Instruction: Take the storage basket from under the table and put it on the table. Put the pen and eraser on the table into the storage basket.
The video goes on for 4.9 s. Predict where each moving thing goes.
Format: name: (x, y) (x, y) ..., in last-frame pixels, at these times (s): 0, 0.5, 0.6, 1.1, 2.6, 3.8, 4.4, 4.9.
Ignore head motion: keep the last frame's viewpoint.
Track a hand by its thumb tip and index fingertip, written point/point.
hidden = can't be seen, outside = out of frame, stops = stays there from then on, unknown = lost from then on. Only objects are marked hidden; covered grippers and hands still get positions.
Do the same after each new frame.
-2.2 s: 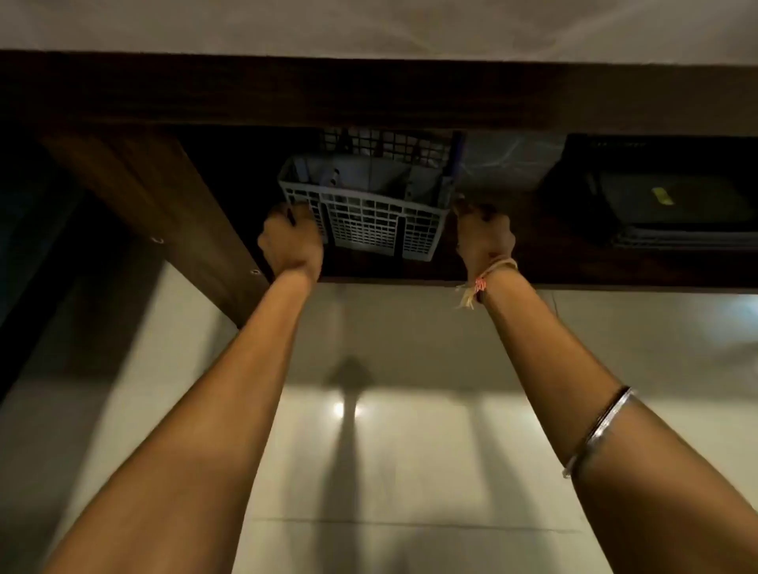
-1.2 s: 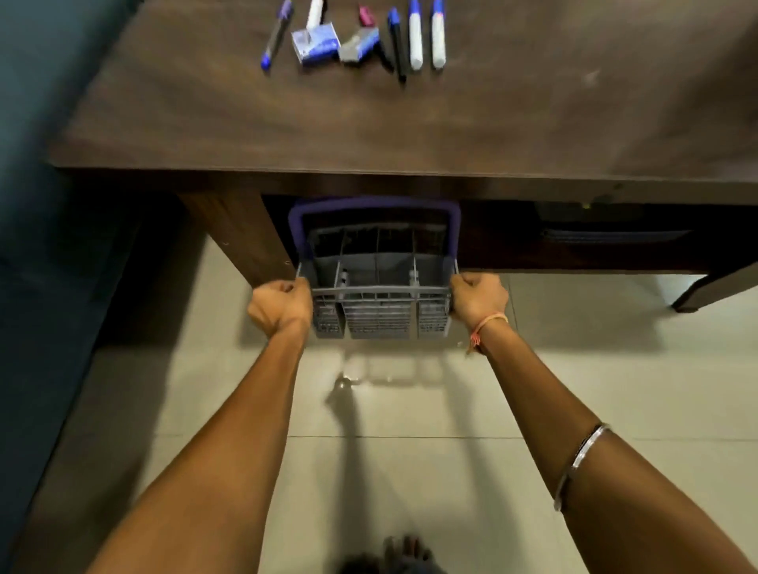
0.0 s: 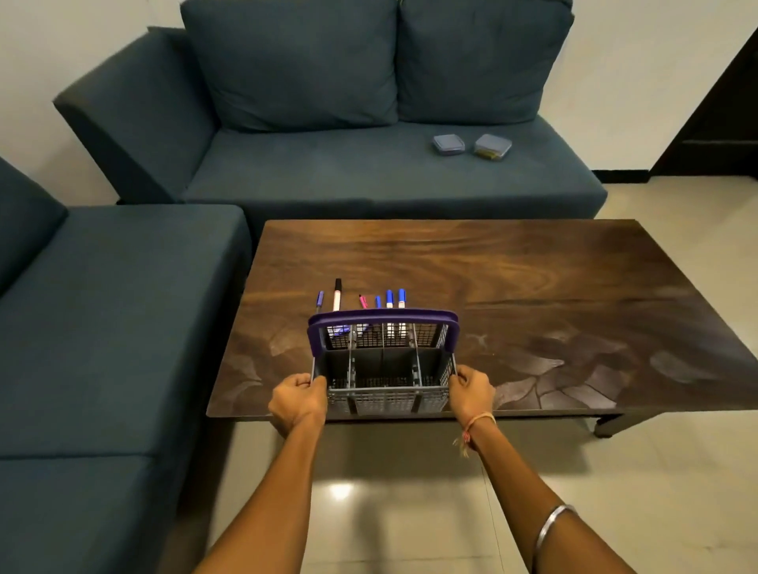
white marker with blue cap: (390, 303) (390, 303) (390, 303) (390, 303) (404, 274) (423, 330) stops
white marker with blue cap: (402, 302) (402, 302) (402, 302) (402, 302) (424, 268) (429, 312) stops
left hand: (321, 379)/(321, 379) (322, 382)/(322, 378) (318, 378)/(320, 373) (347, 271)/(350, 263) (403, 270)/(403, 269) (375, 279)/(382, 277) (370, 306)/(365, 301) (369, 293)/(366, 288)
right hand: (458, 378)/(443, 378) (445, 380)/(438, 375) (442, 377)/(438, 374) (438, 271)/(433, 269) (422, 271)/(423, 265) (416, 269)/(409, 268) (371, 310)/(382, 313) (378, 288)/(386, 289)

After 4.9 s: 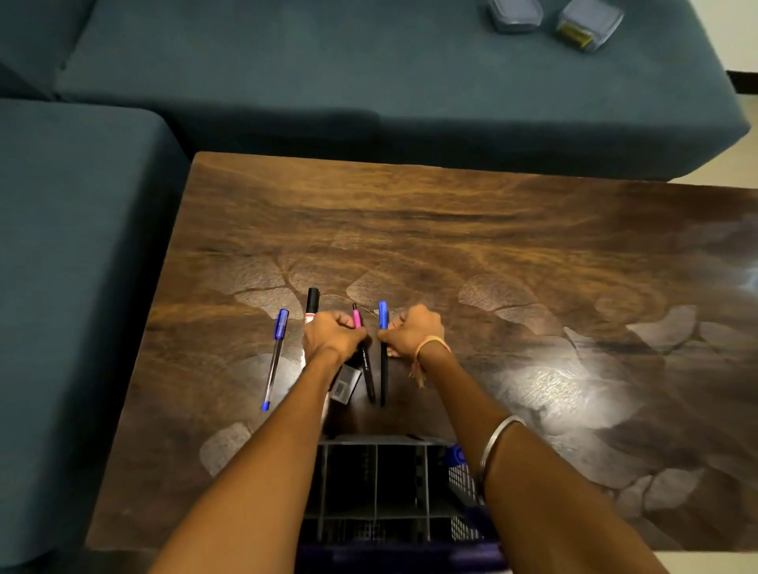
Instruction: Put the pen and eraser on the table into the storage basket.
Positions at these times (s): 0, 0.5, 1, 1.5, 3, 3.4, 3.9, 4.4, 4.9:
black pen with pink cap: (364, 353) (392, 394) (390, 443) (404, 461) stops
black pen with blue cap: (384, 352) (439, 401) (414, 445) (420, 460) stops
clear blue ballpoint pen: (275, 360) (275, 360) (275, 360) (275, 360) (277, 337) (324, 438) (327, 451) stops
white marker with black cap: (310, 310) (310, 310) (310, 310) (310, 310) (328, 298) (364, 412) (342, 465) stops
left hand: (364, 334)/(359, 332) (386, 370)/(398, 360) (373, 457)/(384, 468) (329, 397)/(343, 389) (281, 327)/(281, 314) (317, 428)/(329, 426) (312, 449)/(330, 432) (292, 364)/(303, 351) (325, 401)/(311, 366)
right hand: (380, 331)/(392, 338) (445, 372)/(452, 387) (423, 461)/(429, 472) (413, 390)/(401, 381) (321, 323)/(325, 317) (354, 443)/(370, 448) (383, 444)/(378, 440) (364, 371)/(363, 366) (348, 400)/(356, 351)

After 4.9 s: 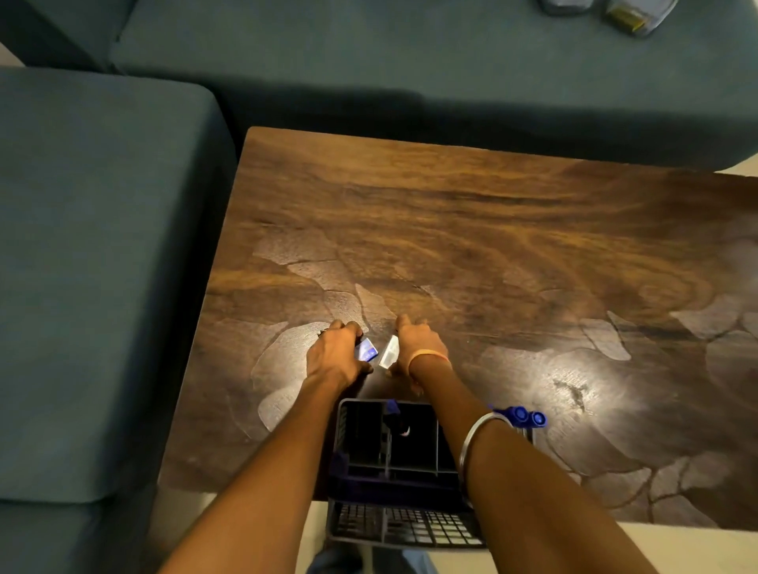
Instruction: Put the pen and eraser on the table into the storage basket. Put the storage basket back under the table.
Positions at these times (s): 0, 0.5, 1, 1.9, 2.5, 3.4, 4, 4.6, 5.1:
gray storage basket with purple handle: (405, 473) (405, 473) (405, 473) (405, 473) (405, 473) (405, 473) (432, 476) (424, 535) outside
white marker with blue cap: (519, 417) (519, 417) (519, 417) (519, 417) (519, 417) (515, 419) (512, 420) (513, 495) outside
white marker with blue cap: (537, 420) (537, 420) (537, 420) (537, 420) (537, 420) (535, 424) (533, 426) (532, 502) outside
black pen with pink cap: (466, 421) (466, 421) (466, 421) (466, 421) (466, 421) (466, 421) (467, 424) (450, 517) outside
black pen with blue cap: (481, 421) (481, 421) (481, 421) (481, 421) (481, 421) (481, 421) (483, 418) (468, 498) outside
clear blue ballpoint pen: (391, 412) (391, 412) (391, 412) (391, 412) (391, 412) (390, 390) (390, 378) (379, 423) (359, 542)
white marker with black cap: (402, 427) (402, 427) (402, 427) (402, 427) (402, 427) (402, 427) (402, 432) (391, 487) outside
blue and white eraser: (366, 350) (348, 333) (334, 367) hidden hidden hidden (361, 470) (345, 543) outside
blue and white eraser: (390, 352) (389, 339) (384, 369) hidden hidden hidden hidden hidden hidden
left hand: (374, 368)/(358, 335) (362, 345)/(351, 313) (360, 358)/(331, 348) (349, 411)/(348, 423) (360, 392)/(369, 405) outside (351, 506)/(341, 472) outside/(332, 528) outside
right hand: (397, 368)/(403, 323) (387, 342)/(399, 328) (385, 359)/(389, 342) (381, 416)/(382, 421) (403, 405)/(401, 427) outside (524, 517)/(550, 487) outside/(507, 559) outside

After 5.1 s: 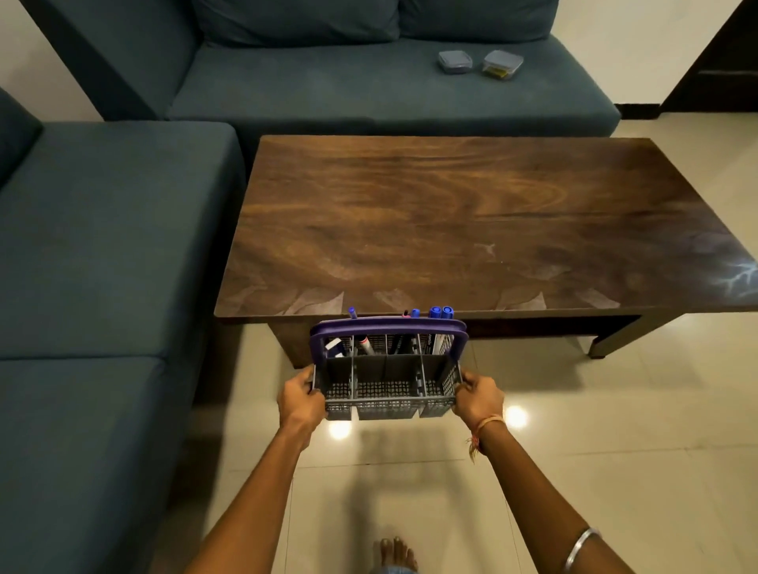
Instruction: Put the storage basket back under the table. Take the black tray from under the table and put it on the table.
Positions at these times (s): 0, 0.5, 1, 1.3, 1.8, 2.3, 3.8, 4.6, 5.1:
gray storage basket with purple handle: (387, 368) (386, 387) (384, 336) (381, 314) (381, 303) (383, 312) stops
white marker with blue cap: (436, 325) (421, 355) (415, 314) (409, 296) (404, 285) (406, 284) hidden hidden hidden
white marker with blue cap: (447, 325) (428, 355) (420, 315) (413, 297) (411, 287) (412, 284) hidden hidden hidden
black pen with pink cap: (403, 329) (399, 357) (394, 312) (390, 299) (390, 294) (390, 295) hidden hidden hidden
black pen with blue cap: (412, 327) (406, 355) (400, 307) (396, 290) (395, 282) (396, 283) hidden hidden hidden
clear blue ballpoint pen: (352, 315) (361, 348) hidden hidden hidden hidden hidden hidden hidden
white marker with black cap: (366, 344) (370, 370) (370, 311) (366, 290) (365, 279) (367, 285) (367, 285) (367, 285) hidden
blue and white eraser: (335, 348) (349, 371) hidden hidden hidden hidden hidden hidden hidden
black plastic tray: hidden hidden (523, 293) (523, 293) (523, 293) (523, 293) (523, 293) (530, 305) (563, 365)
left hand: (325, 392)/(325, 369) (343, 402)/(339, 384) (343, 345)/(342, 329) (343, 323)/(344, 311) (343, 311)/(347, 300) (347, 315)/(348, 320) (484, 310)/(473, 310) (479, 318)/(474, 309) (502, 368)/(497, 365)
right hand: (459, 386)/(446, 384) (438, 398)/(428, 394) (427, 341)/(429, 338) (421, 318)/(423, 315) (417, 302)/(418, 301) (425, 313)/(429, 311) (583, 303)/(584, 298) (583, 318)/(589, 318) (628, 365)/(632, 369)

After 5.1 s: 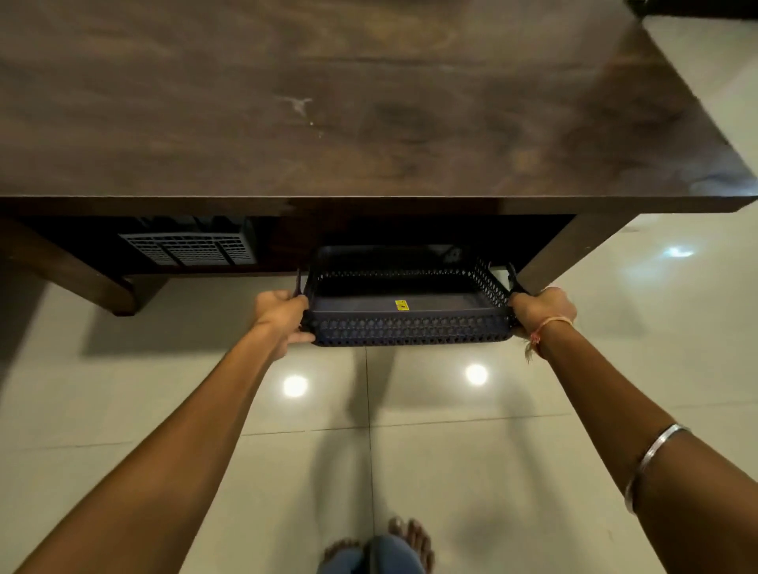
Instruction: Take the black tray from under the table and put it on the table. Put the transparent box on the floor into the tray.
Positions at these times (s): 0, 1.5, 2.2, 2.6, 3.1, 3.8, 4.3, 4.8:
black plastic tray: (409, 298) (442, 59) (408, 147) (407, 147) (396, 131) stops
left hand: (305, 302)/(309, 299) (268, 12)/outside (295, 134)/(275, 126) (287, 129)/(266, 125) outside unknown
right hand: (506, 297)/(516, 305) (678, 9)/(662, 40) (547, 149)/(550, 141) (554, 135)/(562, 139) outside unknown

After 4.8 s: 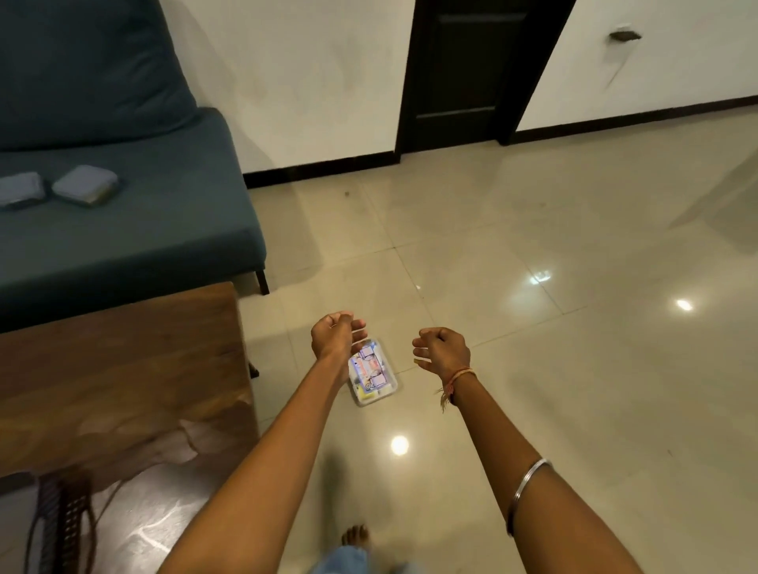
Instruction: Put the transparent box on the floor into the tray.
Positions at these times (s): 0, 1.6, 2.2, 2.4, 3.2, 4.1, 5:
transparent first aid box: (371, 372) (372, 367) (364, 300) (340, 267) outside outside outside
left hand: (349, 317)/(353, 313) (355, 337)/(356, 340) (318, 287)/(322, 287) (285, 269)/(289, 272) outside outside outside
right hand: (424, 334)/(418, 334) (382, 389)/(385, 397) (399, 314)/(400, 320) (381, 266)/(382, 276) (90, 294)/(93, 309) outside outside

